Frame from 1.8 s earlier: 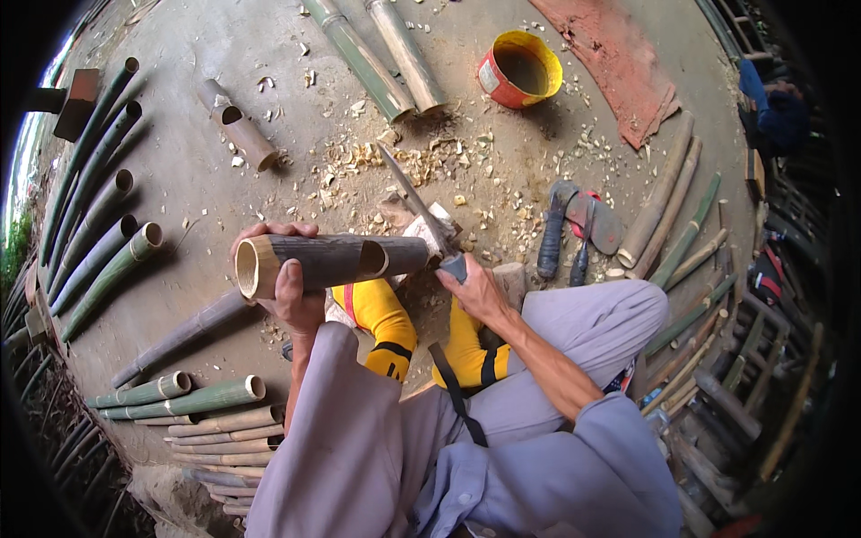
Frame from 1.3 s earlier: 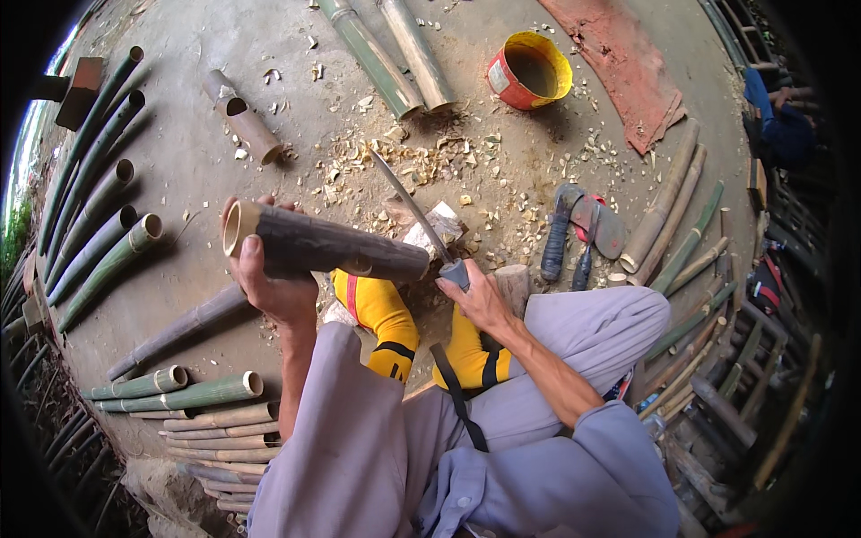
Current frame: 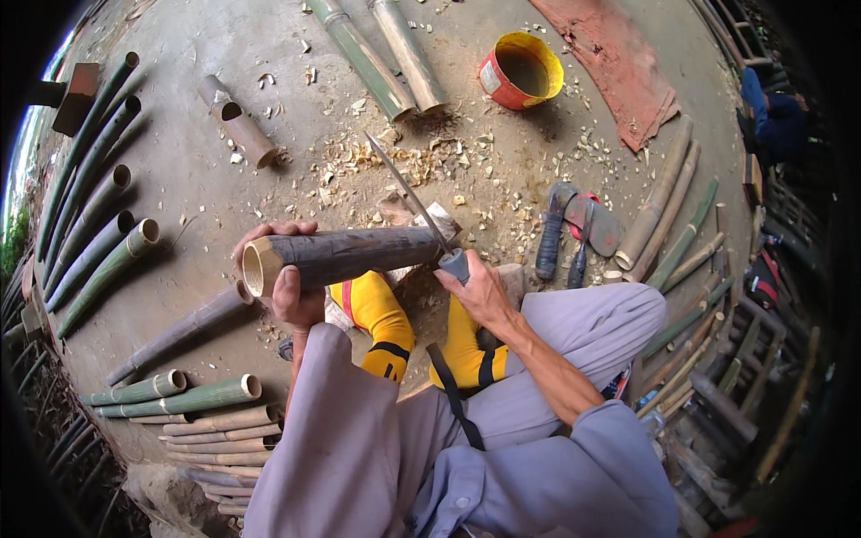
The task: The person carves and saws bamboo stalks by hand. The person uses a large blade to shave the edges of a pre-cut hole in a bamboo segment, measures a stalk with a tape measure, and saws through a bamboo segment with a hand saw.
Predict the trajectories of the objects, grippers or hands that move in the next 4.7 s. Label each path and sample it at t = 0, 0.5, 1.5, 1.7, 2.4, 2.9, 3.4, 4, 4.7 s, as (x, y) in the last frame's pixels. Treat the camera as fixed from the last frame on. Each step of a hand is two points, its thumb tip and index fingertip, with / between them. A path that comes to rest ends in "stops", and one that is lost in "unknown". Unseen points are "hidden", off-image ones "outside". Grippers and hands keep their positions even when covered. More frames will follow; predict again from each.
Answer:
dark bamboo segment with a hole: (350, 256) (347, 257) (342, 262) (342, 259) (309, 213) (315, 190) stops
brown bamboo segment with a hole: (237, 121) (237, 121) (237, 121) (237, 121) (237, 121) (235, 124) (285, 142) (469, 198) (450, 170)
large knife with a gray handle: (425, 215) (448, 174) (420, 209) (423, 212) (432, 205) (441, 200) (439, 199) (413, 182) (389, 156)
left hand: (288, 277)/(258, 227) (298, 283)/(264, 228) (257, 274)/(233, 243) (272, 273)/(243, 238) (234, 253)/(226, 261) (283, 146)/(257, 160) (275, 175)/(275, 130) (484, 199)/(493, 156) (457, 233)/(433, 152)

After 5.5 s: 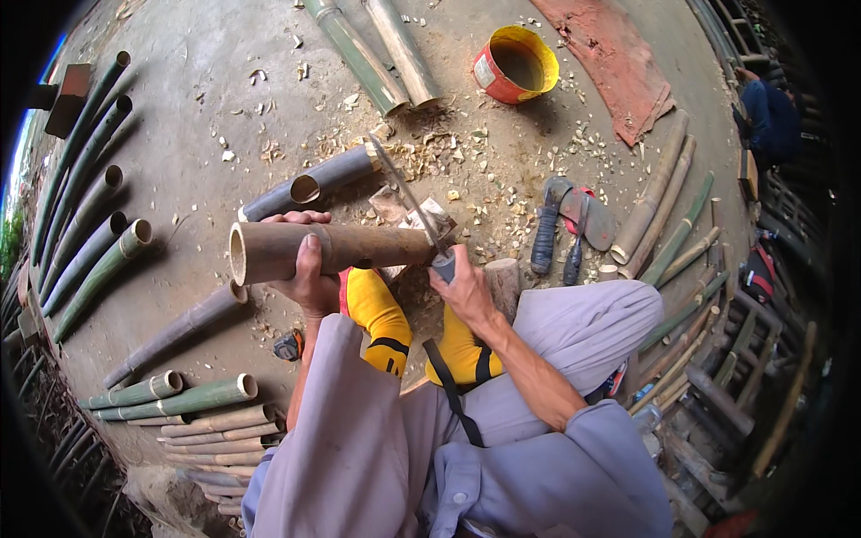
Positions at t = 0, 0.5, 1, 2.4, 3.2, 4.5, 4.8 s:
brown bamboo segment with a hole: (336, 249) (342, 248) (332, 239) (314, 252) (320, 260) (344, 243) (333, 253)
large knife with a gray handle: (417, 215) (416, 219) (421, 208) (422, 185) (414, 215) (416, 215) (445, 170)
left hand: (312, 242)/(280, 214) (326, 251)/(289, 211) (299, 225)/(272, 199) (256, 251)/(245, 233) (273, 279)/(256, 238) (306, 242)/(277, 205) (288, 256)/(253, 220)

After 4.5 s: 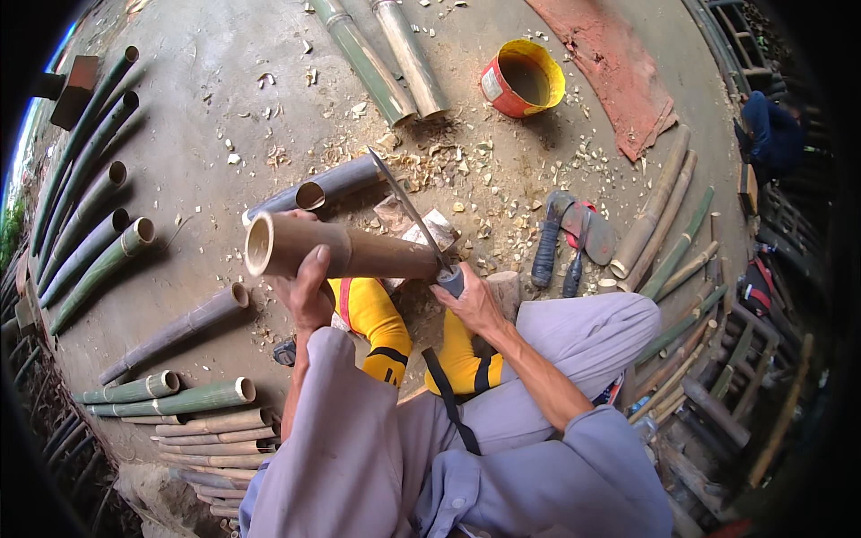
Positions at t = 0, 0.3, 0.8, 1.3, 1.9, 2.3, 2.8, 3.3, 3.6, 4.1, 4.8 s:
brown bamboo segment with a hole: (350, 253) (338, 263) (356, 268) (340, 253) (330, 265) (328, 255) (331, 269) (336, 276) (321, 261) (316, 221) (316, 216)
large knife with a gray handle: (420, 225) (451, 182) (436, 211) (422, 226) (425, 193) (426, 212) (427, 196) (443, 197) (427, 224) (424, 214) (417, 232)
left hand: (311, 251)/(282, 212) (293, 264)/(258, 226) (318, 284)/(274, 235) (274, 254)/(261, 215) (269, 281)/(248, 243) (247, 251)/(231, 227) (261, 285)/(230, 249) (277, 310)/(244, 254) (242, 269)/(239, 252) (271, 241)/(264, 241) (263, 235)/(244, 226)

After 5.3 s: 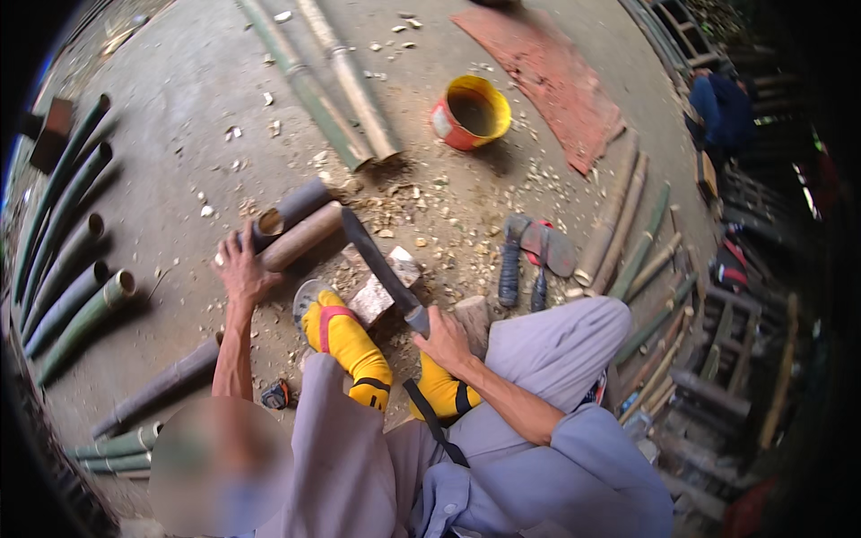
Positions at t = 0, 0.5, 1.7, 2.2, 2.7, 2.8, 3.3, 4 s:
brown bamboo segment with a hole: (303, 237) (262, 231) stops
large knife with a gray handle: (387, 276) (362, 275) stops
tan bamboo stalk: (207, 472) (207, 472) (207, 472) (207, 472) (206, 474) (206, 478) (205, 473) (159, 400)
left hand: (274, 278)/(246, 221) (233, 278)/(209, 262) (278, 367)/(263, 358) (263, 459)/(254, 466) (250, 440)/(247, 464) (251, 438)/(242, 459) (239, 446)/(234, 456) (264, 431)/(253, 425)
right hand: (416, 335)/(431, 315) (640, 288)/(649, 276) (474, 180)/(469, 171) (476, 130)/(473, 120) (482, 178)/(476, 166) (485, 177)/(480, 168) (489, 172)/(487, 164) (479, 188)/(475, 172)

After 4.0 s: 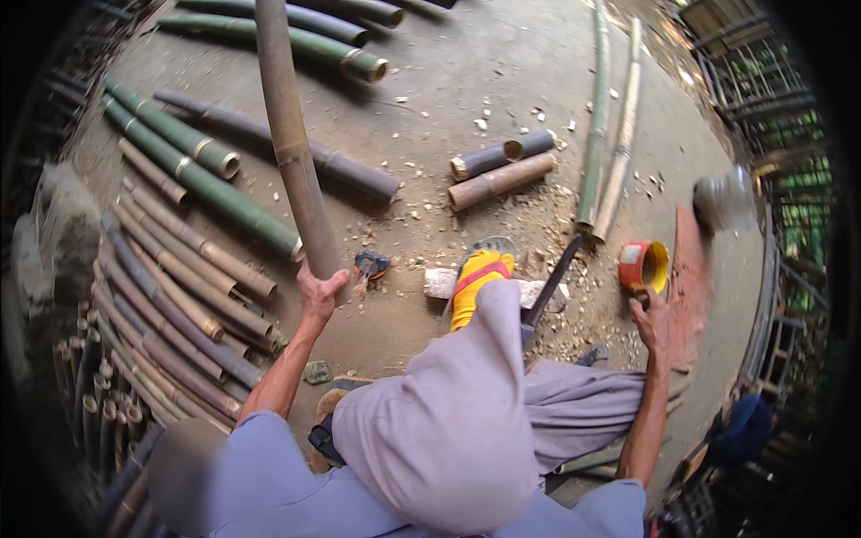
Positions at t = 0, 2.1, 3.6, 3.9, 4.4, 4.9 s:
black and orange tape measure: (371, 265) (521, 246) (334, 245) (343, 246) (326, 317) (343, 317)
tan bamboo stalk: (292, 148) (480, 219) (480, 219) (480, 219) (478, 221) (512, 216)
left hand: (345, 272)/(335, 258) (525, 274)/(525, 239) (340, 236)/(335, 235) (350, 238)/(338, 244) (340, 301)/(335, 311) (353, 313)/(346, 318)
right hand: (634, 303)/(638, 294) (537, 253)/(535, 235) (620, 215)/(616, 216) (626, 216)/(622, 216) (601, 224)/(597, 201) (635, 207)/(641, 187)

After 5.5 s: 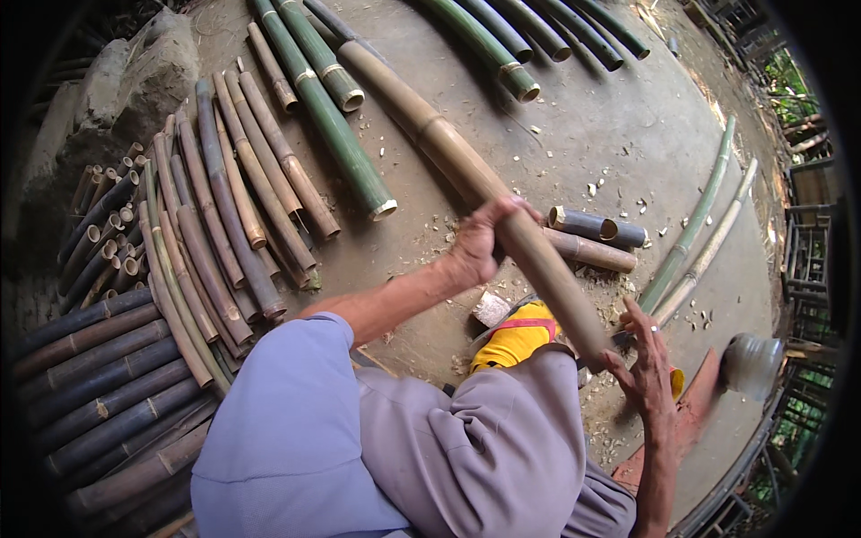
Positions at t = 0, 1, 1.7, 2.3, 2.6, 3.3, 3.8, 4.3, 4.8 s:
tan bamboo stalk: (482, 188) (210, 229) stops
tan bamboo stalk: (287, 156) (287, 156) (287, 156) (361, 133) (464, 160) (525, 150) stops
brown bamboo stalk: (261, 144) (273, 133) (288, 128) (303, 137) stops
left hand: (518, 204)/(526, 201) (314, 208)/(310, 186) (312, 174)/(308, 164) (419, 222)/(411, 221) (487, 265)/(474, 258) (323, 150)/(316, 143) (318, 174)/(315, 166) (320, 183)/(316, 172) (324, 184)/(319, 175)
right hand: (614, 356)/(640, 307) (632, 373)/(642, 350) (634, 380)/(642, 361) (630, 384)/(638, 366) (628, 383)/(636, 365) (641, 401)/(650, 385) (601, 263)/(598, 243) (333, 120)/(321, 109) (309, 102)/(300, 93)

